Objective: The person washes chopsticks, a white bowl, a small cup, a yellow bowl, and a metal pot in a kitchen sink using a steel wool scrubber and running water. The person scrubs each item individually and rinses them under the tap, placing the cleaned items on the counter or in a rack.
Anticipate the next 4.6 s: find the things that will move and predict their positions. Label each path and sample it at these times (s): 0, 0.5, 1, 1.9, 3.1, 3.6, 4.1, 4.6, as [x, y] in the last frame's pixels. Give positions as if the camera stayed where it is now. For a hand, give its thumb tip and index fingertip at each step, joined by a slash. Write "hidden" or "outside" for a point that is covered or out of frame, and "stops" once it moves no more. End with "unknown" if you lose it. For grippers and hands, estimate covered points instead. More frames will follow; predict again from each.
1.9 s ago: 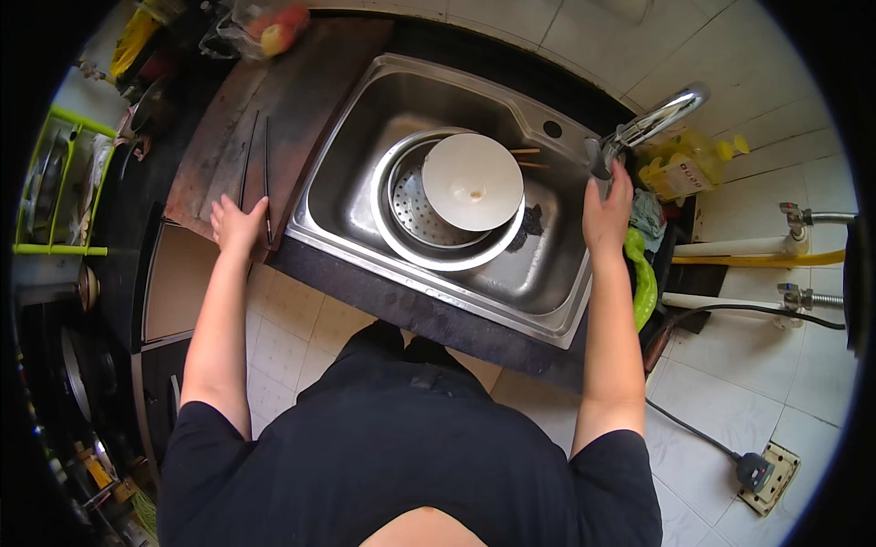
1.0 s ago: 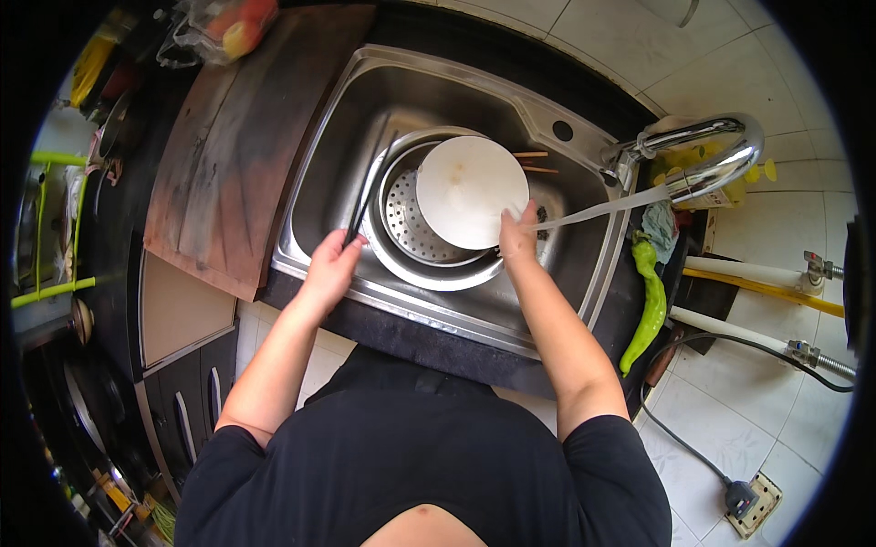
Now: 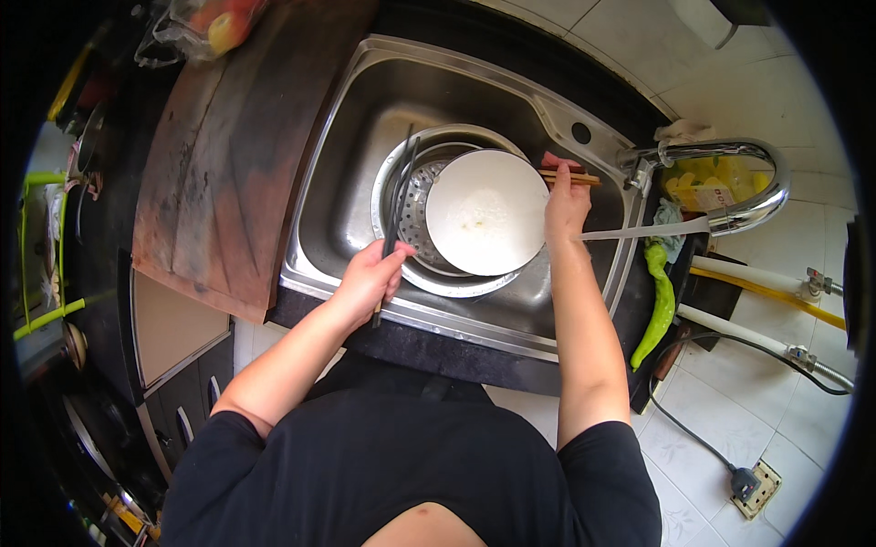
black chopsticks: [397, 219] [487, 232] [493, 233] [536, 270] [540, 255] [546, 248] [552, 240] [558, 231]
brown wooden chopsticks: [564, 178] [560, 183] [505, 238] [565, 281] [563, 258] [570, 252] [578, 246] [587, 239]
left hand: [404, 253]/[411, 255] [499, 237]/[507, 239] [508, 242]/[516, 239] [527, 299]/[524, 295] [529, 281]/[526, 267] [600, 181]/[589, 166] [600, 197]/[594, 166] [596, 225]/[594, 194]
right hand: [563, 164]/[551, 158] [575, 181]/[574, 170] [516, 290]/[535, 248] [770, 178]/[753, 164] [588, 190]/[572, 193] [627, 190]/[589, 160] [606, 226]/[574, 184] [627, 218]/[590, 179]

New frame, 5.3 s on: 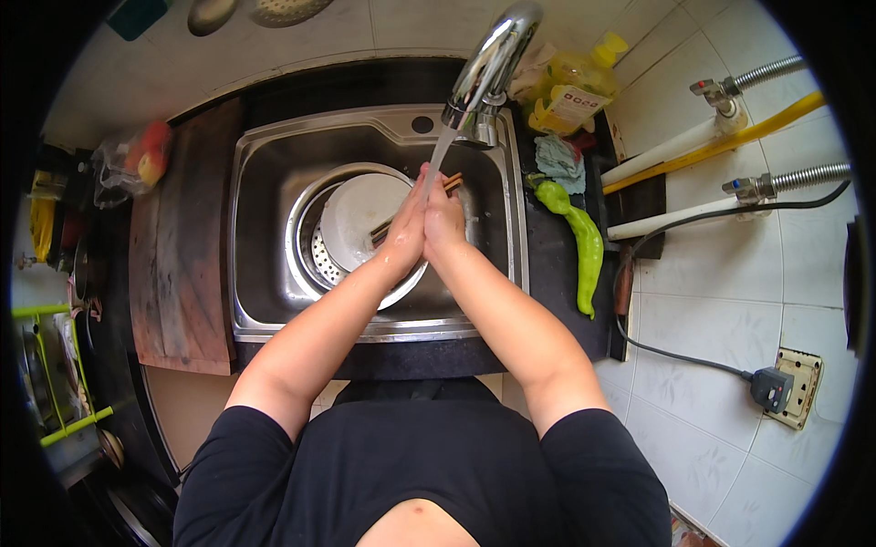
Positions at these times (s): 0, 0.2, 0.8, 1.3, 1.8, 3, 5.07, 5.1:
black chopsticks: [408, 215] [410, 209] [378, 240] [383, 248] [413, 211] [414, 207] [347, 226] [346, 227]
brown wooden chopsticks: [415, 209] [421, 199] [382, 239] [395, 251] [427, 226] [419, 193] [342, 215] [341, 215]
large steel wool scrubber: [450, 216] [450, 216] [450, 216] [450, 216] hidden hidden [481, 208] [483, 206]
left hand: [426, 197]/[431, 179] [401, 231]/[396, 211] [367, 272]/[364, 282] [394, 269]/[406, 279] [368, 251]/[384, 249] [405, 233]/[420, 239] [364, 271]/[356, 273] [362, 272]/[354, 274]
right hand: [437, 171]/[426, 168] [454, 155]/[440, 169] [443, 151]/[424, 168] [393, 195]/[380, 196] [427, 198]/[416, 194] [407, 177]/[405, 188] [488, 210]/[477, 209] [490, 207]/[480, 207]

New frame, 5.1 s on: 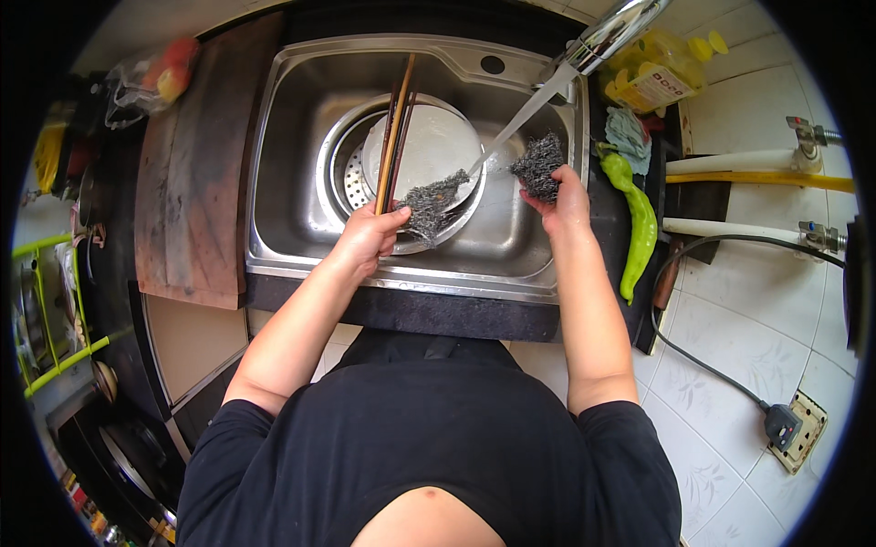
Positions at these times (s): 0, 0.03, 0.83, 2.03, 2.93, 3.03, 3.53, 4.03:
black chopsticks: [396, 157] [394, 158] [357, 145] [353, 147] [434, 130] [438, 131] [406, 125] [403, 157]
brown wooden chopsticks: [391, 144] [390, 144] [350, 142] [353, 141] [430, 125] [436, 126] [406, 118] [404, 156]
small steel wool scrubber: [433, 205] [431, 205] [398, 198] [403, 205] [434, 199] stops
large steel wool scrubber: [539, 165] [541, 164] [592, 134] [545, 167] [492, 194] [490, 196] [518, 185] [534, 200]
left hand: [407, 209]/[397, 211] [405, 210]/[395, 211] [373, 208]/[360, 215] [373, 204]/[373, 199] [439, 203]/[440, 207] [441, 206]/[441, 210] [410, 183]/[410, 184] [376, 207]/[363, 205]
right hand: [552, 169]/[539, 166] [555, 167]/[543, 164] [602, 132]/[593, 126] [554, 161]/[536, 158] [504, 187]/[495, 176] [505, 187]/[496, 176] [528, 184]/[518, 179] [549, 201]/[540, 197]

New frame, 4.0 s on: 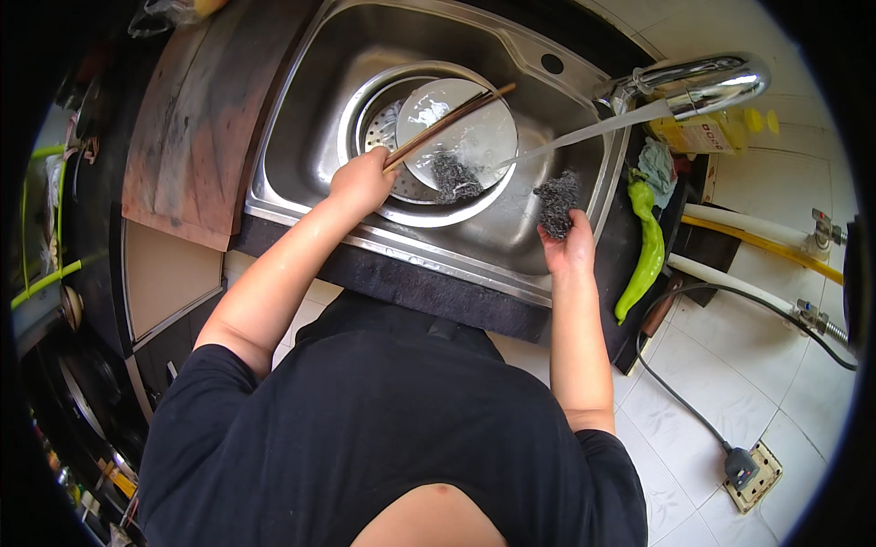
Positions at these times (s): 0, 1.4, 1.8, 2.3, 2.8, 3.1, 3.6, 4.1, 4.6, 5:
black chopsticks: [438, 129] [462, 148] [462, 148] [462, 148] [462, 148] [462, 148] [462, 148] [462, 148] [462, 148] [478, 107]
brown wooden chopsticks: [442, 127] [471, 137] [471, 137] [471, 137] [471, 137] [471, 137] [454, 133] [415, 159] [456, 179] [475, 127]
small steel wool scrubber: [454, 176] [440, 130] [358, 108] [278, 100] [331, 75] [466, 166] [463, 162] [434, 147] [502, 153] [547, 189]
large steel wool scrubber: [556, 204] [601, 193] [609, 171] [654, 195] [712, 190] [685, 177] stops
left hand: [398, 172]/[384, 166] [435, 99]/[445, 96] [376, 96]/[365, 95] [286, 87]/[284, 87] [351, 81]/[346, 65] [453, 125]/[477, 133] [424, 159]/[421, 145] [419, 185]/[423, 182] [431, 200]/[428, 194] [447, 123]/[451, 117]
right hand: [569, 209]/[561, 203] [608, 186]/[612, 182] [620, 164]/[633, 164] [666, 187]/[669, 190] [711, 190]/[729, 197] [475, 205]/[504, 149] [469, 171]/[476, 160] [429, 172]/[431, 146] [504, 170]/[500, 146] [539, 194]/[556, 189]

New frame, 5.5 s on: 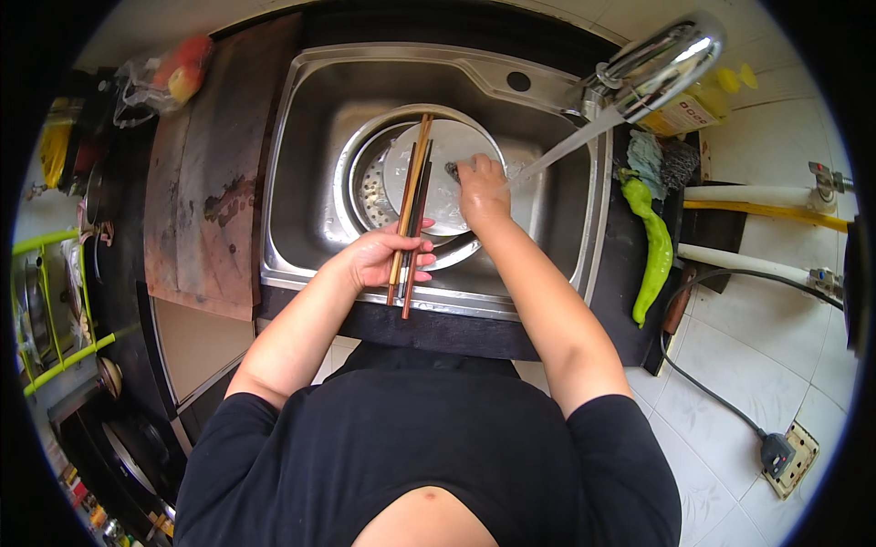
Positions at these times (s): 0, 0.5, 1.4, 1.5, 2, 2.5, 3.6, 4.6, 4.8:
black chopsticks: [415, 226] [403, 231] [494, 209] [498, 206] [510, 213] [484, 213] outside outside outside
brown wooden chopsticks: [408, 212] [407, 231] [494, 219] [500, 213] [510, 222] [487, 217] outside outside outside
small steel wool scrubber: [457, 171] [431, 180] [444, 180] stops
left hand: [417, 240]/[431, 224] [421, 252]/[432, 238] [451, 207]/[480, 220] [451, 208]/[479, 222] [444, 212]/[454, 212] [399, 219]/[403, 216] [605, 433]/[621, 408] [606, 485]/[612, 475] [601, 471]/[604, 461]
right hand: [459, 187]/[464, 171] [430, 198]/[419, 183] [535, 152]/[525, 158] [541, 151]/[532, 165] [537, 165]/[524, 185] [474, 190]/[468, 197] [649, 520]/[648, 511] outside outside

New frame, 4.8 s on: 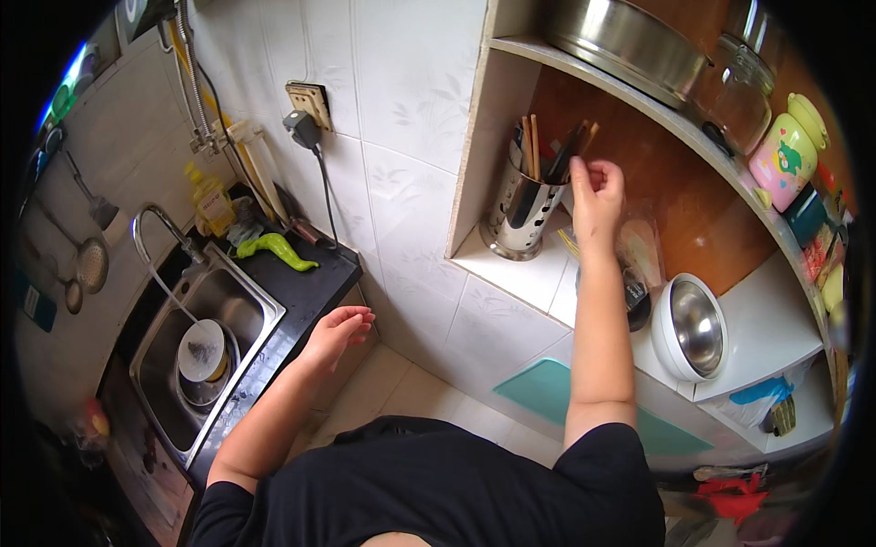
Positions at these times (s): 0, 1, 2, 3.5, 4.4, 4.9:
white ribbed bowl: [203, 350] [203, 350] [209, 352] [214, 353] [194, 348] [211, 328]
small steel wool scrubber: [200, 351] [200, 351] [200, 351] [216, 371] [209, 357] hidden
left hand: [360, 316]/[369, 311] [377, 311]/[385, 308] [207, 377]/[201, 386] [211, 378]/[215, 379] [194, 352]/[183, 359] [187, 333]/[201, 330]
right hand: [574, 162]/[586, 169] [555, 171]/[555, 189] [241, 368]/[244, 363] [222, 379]/[217, 372] [212, 361]/[203, 359] [205, 309]/[204, 307]

